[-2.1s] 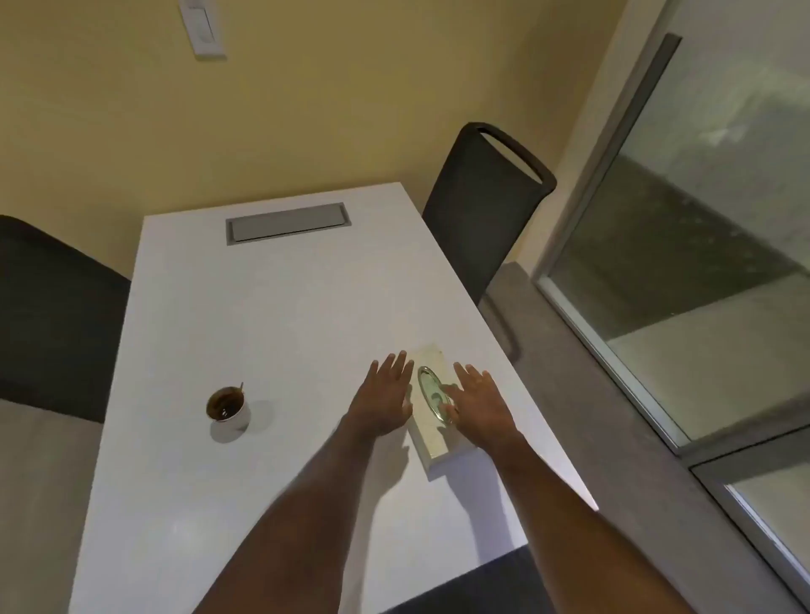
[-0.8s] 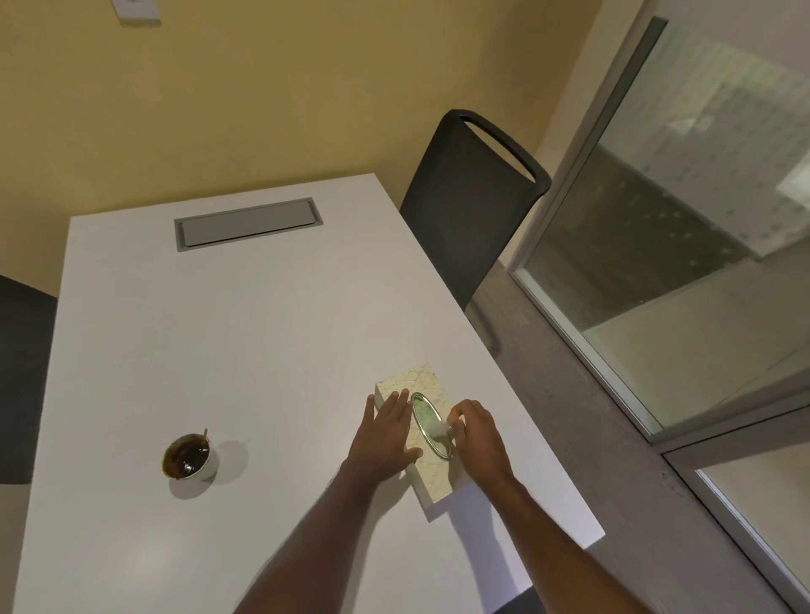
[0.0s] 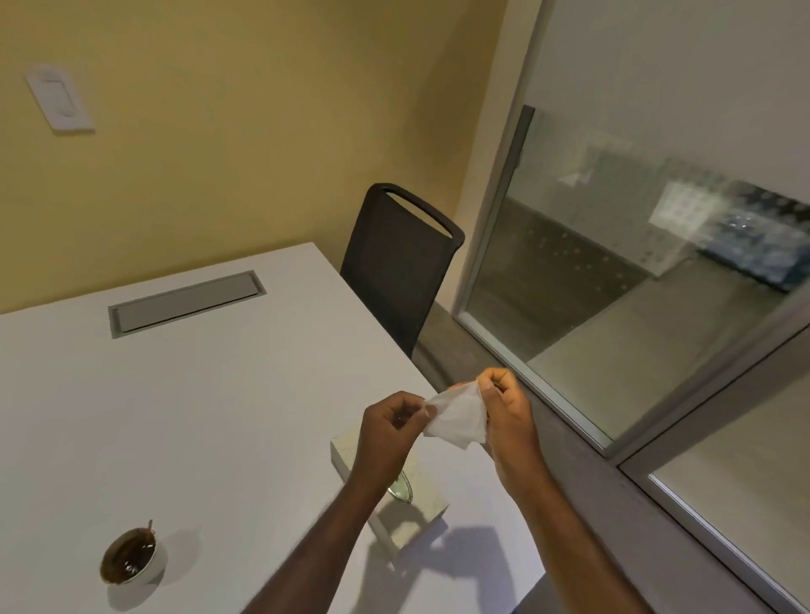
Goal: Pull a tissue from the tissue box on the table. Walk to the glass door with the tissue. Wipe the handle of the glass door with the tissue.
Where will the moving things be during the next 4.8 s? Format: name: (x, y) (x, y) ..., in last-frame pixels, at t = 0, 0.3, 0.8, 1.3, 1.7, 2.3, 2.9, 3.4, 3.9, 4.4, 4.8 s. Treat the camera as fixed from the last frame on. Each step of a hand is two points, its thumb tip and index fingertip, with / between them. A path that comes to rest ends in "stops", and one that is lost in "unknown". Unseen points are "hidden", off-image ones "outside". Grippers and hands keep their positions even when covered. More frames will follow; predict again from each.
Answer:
white paper tissue: (457, 415) (536, 401) outside outside outside outside outside outside outside outside outside
left hand: (432, 408)/(430, 413) (499, 383)/(499, 380) outside outside outside outside outside outside outside outside outside
right hand: (480, 378)/(475, 379) (579, 378)/(571, 384) outside outside outside outside outside outside outside outside outside

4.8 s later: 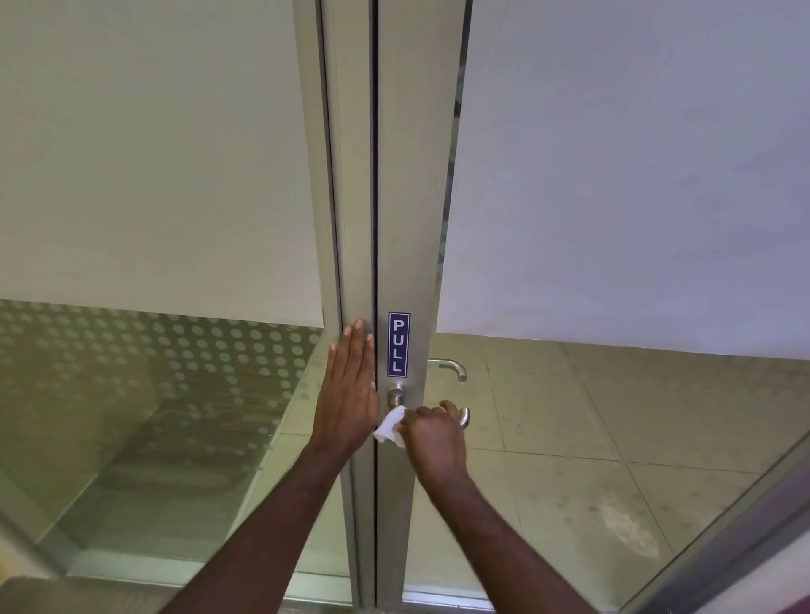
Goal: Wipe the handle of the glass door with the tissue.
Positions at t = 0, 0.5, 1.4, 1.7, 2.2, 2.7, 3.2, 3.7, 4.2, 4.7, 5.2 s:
white paper tissue: (391, 425) (390, 407) (403, 420) (408, 424) (453, 420) (456, 453) (451, 421) (445, 426) (446, 428) (423, 423) (395, 417)
left hand: (366, 383)/(363, 335) (380, 380)/(366, 336) (380, 366)/(365, 330) (365, 376)/(365, 332) (372, 366)/(364, 334) (368, 377)/(365, 332) (375, 379)/(367, 333) (368, 380)/(367, 332) (369, 377)/(367, 333) (370, 373)/(366, 334) (374, 362)/(369, 338)
right hand: (422, 456)/(419, 456) (409, 424)/(395, 428) (397, 406)/(391, 415) (441, 443)/(426, 435) (482, 438)/(458, 411) (463, 449)/(449, 447) (457, 414)/(460, 411) (457, 425)/(450, 424) (480, 420)/(445, 419) (420, 426)/(429, 423) (408, 407)/(409, 430)

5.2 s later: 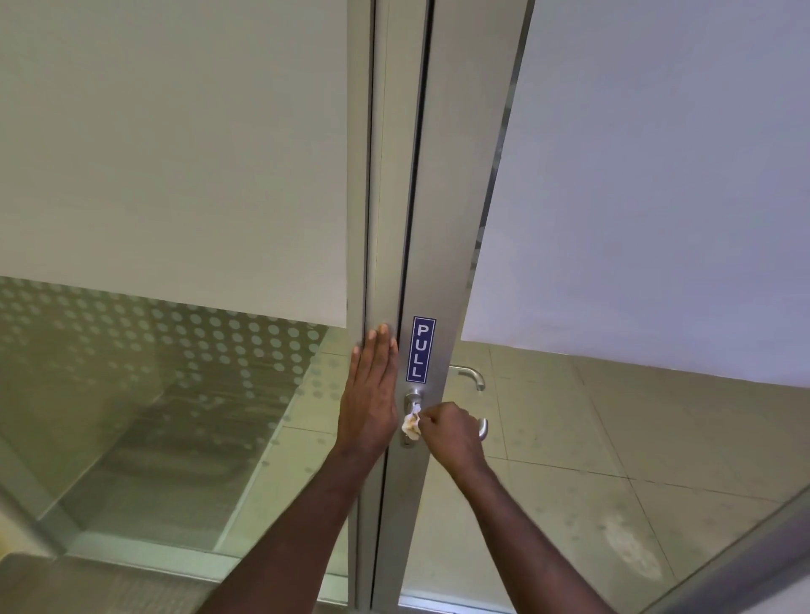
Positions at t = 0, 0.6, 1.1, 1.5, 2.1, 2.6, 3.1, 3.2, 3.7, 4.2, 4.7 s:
white paper tissue: (413, 424) (408, 406) (405, 406) (409, 400) (406, 408) (459, 440) (485, 418) (487, 413) (497, 421) (487, 432) (493, 435)
left hand: (399, 368)/(392, 342) (400, 375)/(390, 343) (396, 383)/(390, 343) (402, 369)/(391, 345) (412, 388)/(388, 339) (372, 393)/(383, 338) (375, 394)/(385, 338) (377, 394)/(385, 339) stops
right hand: (426, 414)/(426, 438) (400, 412)/(414, 424) (412, 404)/(425, 406) (414, 402)/(413, 416) (423, 425)/(428, 424) (494, 446)/(468, 426) (489, 425)/(472, 410) (486, 424)/(475, 412) (504, 424)/(479, 412) (482, 430)/(471, 419) (481, 444)/(480, 433)

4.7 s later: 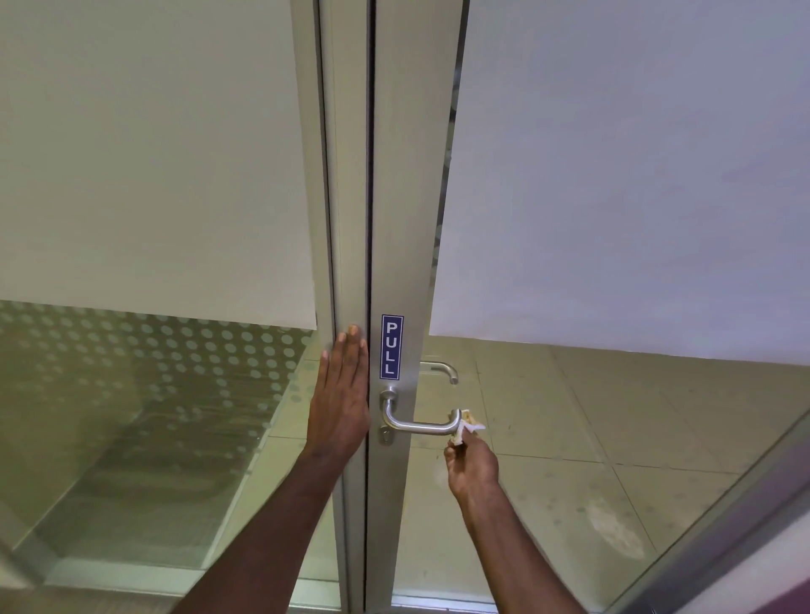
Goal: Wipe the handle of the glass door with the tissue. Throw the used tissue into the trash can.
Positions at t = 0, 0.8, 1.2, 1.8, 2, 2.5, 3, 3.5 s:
white paper tissue: (467, 425) (396, 408) (382, 407) (451, 427) (473, 417) (624, 479) outside outside
left hand: (356, 390)/(357, 339) (335, 389)/(356, 338) (345, 393)/(356, 339) (345, 395)/(353, 340) (376, 399)/(378, 353) (526, 467)/(539, 416) outside outside
right hand: (455, 434)/(454, 424) (395, 409)/(395, 398) (387, 411)/(383, 401) (464, 426)/(443, 421) (490, 420)/(470, 413) (645, 491)/(626, 455) outside outside

